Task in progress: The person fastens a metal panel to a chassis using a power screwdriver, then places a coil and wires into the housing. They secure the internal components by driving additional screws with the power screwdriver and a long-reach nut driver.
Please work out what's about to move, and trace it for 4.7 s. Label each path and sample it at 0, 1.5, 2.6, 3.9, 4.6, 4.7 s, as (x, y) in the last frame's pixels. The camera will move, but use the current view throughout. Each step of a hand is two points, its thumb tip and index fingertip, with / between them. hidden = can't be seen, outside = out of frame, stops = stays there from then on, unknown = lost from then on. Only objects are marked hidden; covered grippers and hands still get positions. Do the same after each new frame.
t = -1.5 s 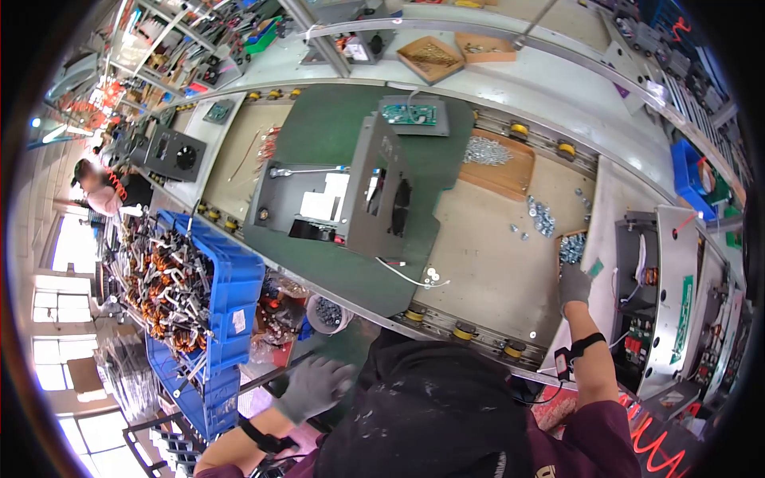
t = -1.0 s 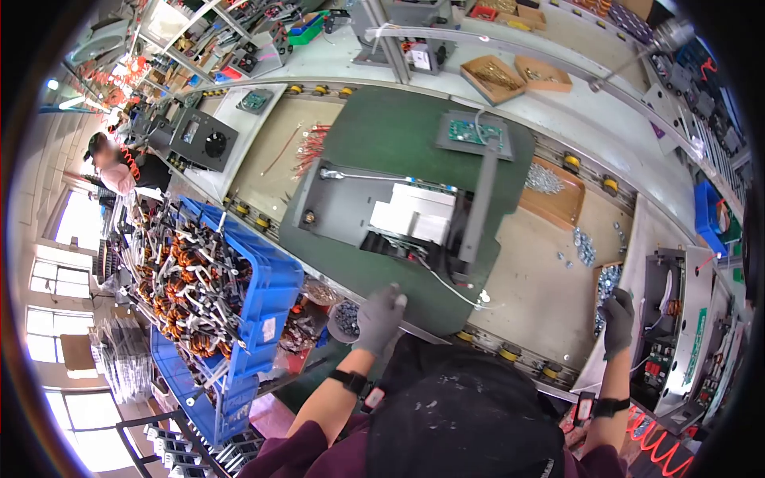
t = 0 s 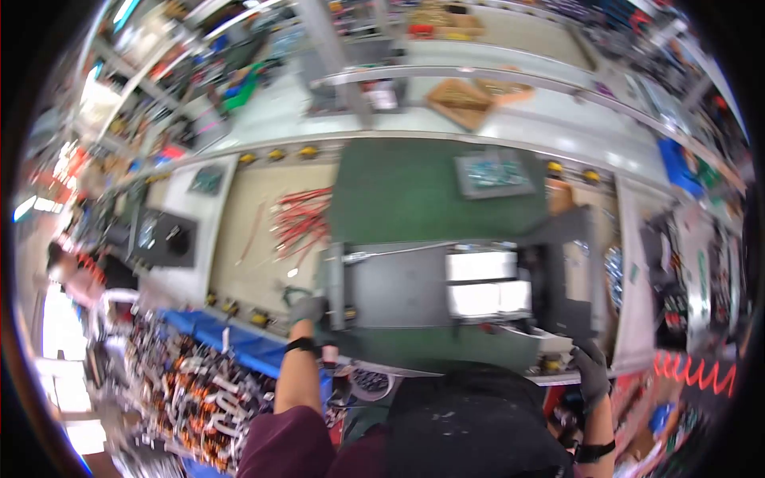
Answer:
red and black wire with white plug: hidden (341, 231) (482, 446) (412, 314) (402, 281) (387, 277)
left hand: (321, 297)/(312, 303) (333, 212)/(340, 208) (498, 461)/(497, 455) (441, 326)/(448, 333) (414, 306)/(419, 303) (402, 318)/(392, 304)
right hand: (576, 352)/(572, 348) (606, 338)/(602, 335) (487, 439)/(483, 434) (460, 349)/(462, 335) (481, 317)/(472, 303) (477, 312)/(468, 300)

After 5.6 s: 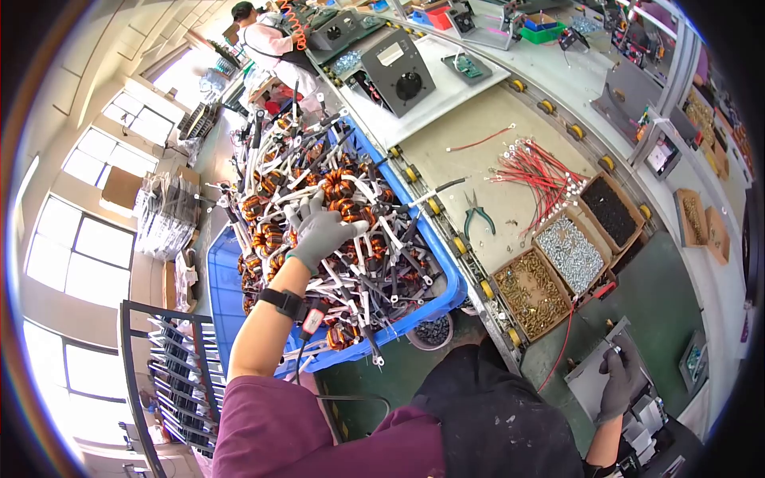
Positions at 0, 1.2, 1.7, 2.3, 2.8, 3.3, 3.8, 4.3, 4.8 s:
red and black wire with white plug: (562, 353) (594, 335) (599, 344) (691, 282) (657, 338) (606, 336) hidden hidden hidden
copper coil with leads: (341, 209) (206, 154) outside (604, 341) (614, 299) (642, 307) (654, 324) (622, 333) (612, 325)
left hand: (364, 229)/(342, 231) (178, 169)/(204, 135) (450, 102)/(429, 25) (581, 339)/(606, 348) (576, 300)/(600, 303) (652, 301)/(652, 308) (666, 320)/(665, 319) (636, 339)/(639, 339) (628, 325)/(634, 329)
right hand: (613, 356)/(614, 341) (637, 361)/(640, 344) (640, 358)/(645, 340) (691, 378)/(690, 364) (680, 357)/(672, 346) (594, 388)/(598, 380) (584, 382)/(587, 374) (558, 401)/(563, 392) (557, 399)/(561, 390)

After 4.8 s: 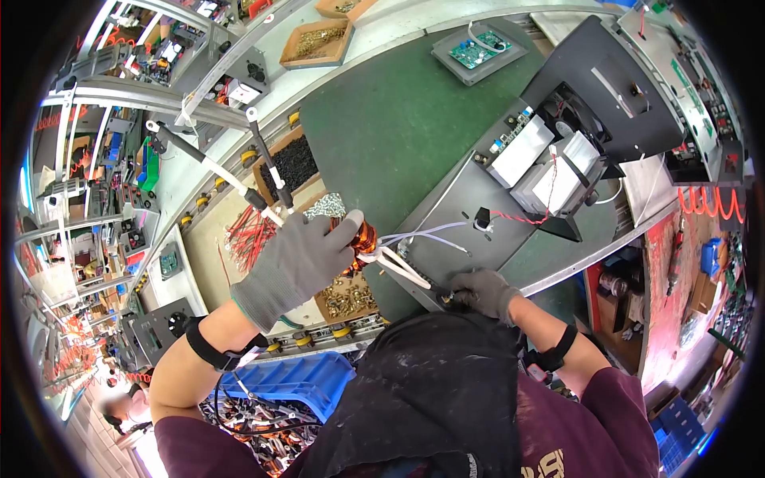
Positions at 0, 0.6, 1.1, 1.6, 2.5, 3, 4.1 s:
dark grey metal chassis: (526, 185) (526, 185) (526, 185) (526, 185) (526, 185) (526, 185) (559, 169)
copper coil with leads: (359, 245) (360, 249) (361, 249) (373, 247) (512, 202) (505, 227) (509, 235)
left hand: (336, 254)/(344, 242) (334, 266)/(334, 261) (332, 270)/(332, 266) (343, 270)/(360, 249) (418, 283)/(429, 261) (494, 241)/(510, 216) (503, 225)/(508, 217)
right hand: (457, 296)/(449, 286) (448, 292)/(452, 295) (450, 285)/(458, 292) (439, 324)/(427, 297) (493, 225)/(509, 209) (521, 255)/(540, 238) (616, 168)/(610, 149)

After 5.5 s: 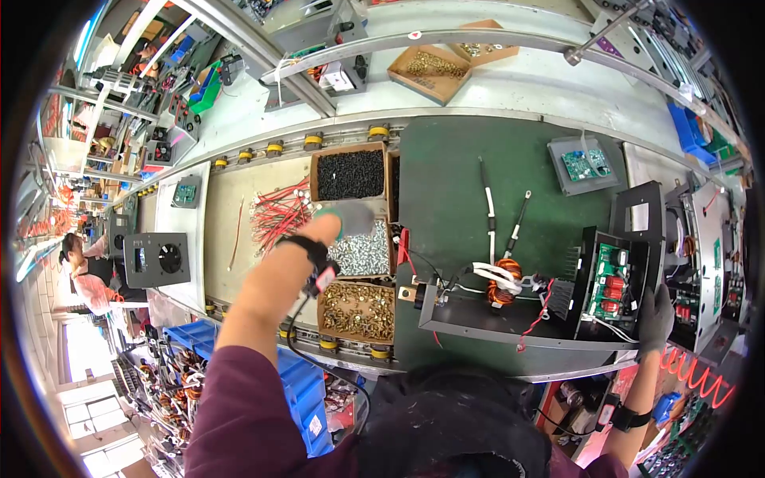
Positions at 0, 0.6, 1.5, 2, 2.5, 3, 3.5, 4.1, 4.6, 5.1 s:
dark grey metal chassis: (556, 299) (553, 300) (598, 306) (588, 313) stops
copper coil with leads: (503, 281) (503, 281) (503, 281) (503, 281) (503, 281) (503, 281) (503, 281) (503, 281) (523, 289) (537, 308)
red and grey power screwdriver: (634, 398) (634, 398) (634, 398) (621, 405) (639, 406) (519, 423) (499, 441) (523, 443) (534, 404) (538, 401)
left hand: (372, 228)/(367, 218) (369, 262)/(373, 254) (448, 300)/(453, 288) (419, 302)/(425, 295) (423, 362)/(447, 352) (478, 381)/(497, 375) (497, 378)/(504, 375) (514, 374)/(515, 362) (517, 274)/(547, 260) (537, 302)/(551, 291)
right hand: (649, 290)/(654, 290) (640, 319)/(659, 312) (667, 334)/(687, 320) (625, 400)/(628, 389) (626, 426)/(636, 386) (506, 457)/(523, 417) (487, 466)/(489, 429) (509, 472)/(511, 435) (511, 421)/(527, 403) (516, 416)/(532, 399)

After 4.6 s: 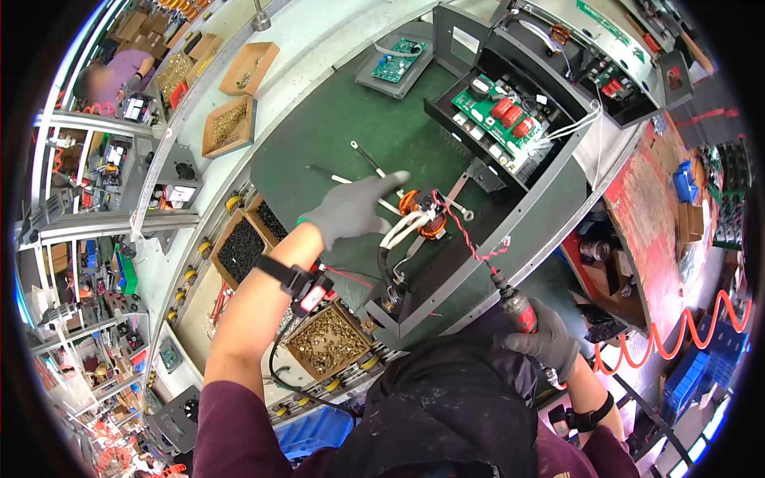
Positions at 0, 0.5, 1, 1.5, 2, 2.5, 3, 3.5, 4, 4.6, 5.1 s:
copper coil with leads: (423, 215) (447, 218) (453, 224) (456, 226) (457, 229) (441, 221) (437, 219) (437, 219) (437, 219) hidden hidden
red and grey power screwdriver: (518, 310) (526, 306) (528, 306) (532, 301) (526, 300) (540, 316) (500, 367) (540, 383) (545, 366) (540, 313) (530, 299)
left hand: (386, 212)/(402, 176) (427, 218)/(434, 196) (435, 214)/(444, 200) (439, 221)/(443, 201) (438, 217)/(449, 202) (389, 199)/(399, 192) (417, 306)/(424, 293) (499, 331)/(490, 324) (527, 318)/(525, 311) (436, 223)/(463, 201) (425, 224)/(439, 200)
right hand: (504, 345)/(516, 311) (506, 336)/(520, 303) (505, 335)/(520, 303) (509, 317)/(531, 290) (509, 315)/(529, 287) (530, 341)/(551, 307) (479, 384)/(495, 330) (517, 401)/(529, 356) (540, 395)/(532, 356) (523, 343)/(526, 315) (513, 328)/(516, 300)

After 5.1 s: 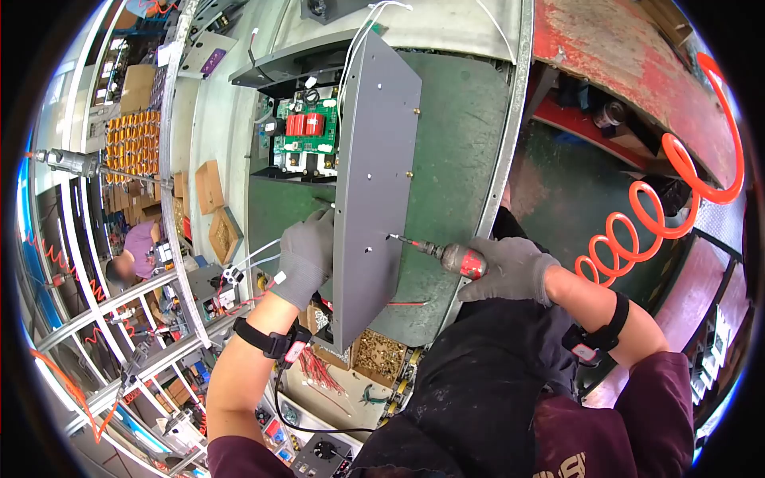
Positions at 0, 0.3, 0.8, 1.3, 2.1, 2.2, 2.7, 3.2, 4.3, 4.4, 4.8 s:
red and grey power screwdriver: (463, 259) (458, 265) (460, 261) (463, 264) (460, 263) (460, 262) (455, 256) (453, 255) (539, 149) (602, 58) hidden
left hand: (332, 244)/(331, 218) (332, 238)/(331, 214) (329, 239)/(329, 226) (321, 246)/(323, 236) (337, 239)/(329, 229) (335, 239)/(328, 229) (337, 236)/(332, 226) (334, 235)/(333, 222) (319, 243)/(319, 219) (236, 292)/(228, 278) (295, 327)/(311, 316)
right hand: (465, 298)/(476, 256) (463, 301)/(474, 259) (463, 298)/(481, 261) (467, 299)/(485, 262) (466, 296)/(476, 256) (466, 294)/(478, 254) (463, 283)/(471, 245) (464, 274)/(474, 245) (539, 167)/(547, 138) (597, 74)/(610, 57) outside

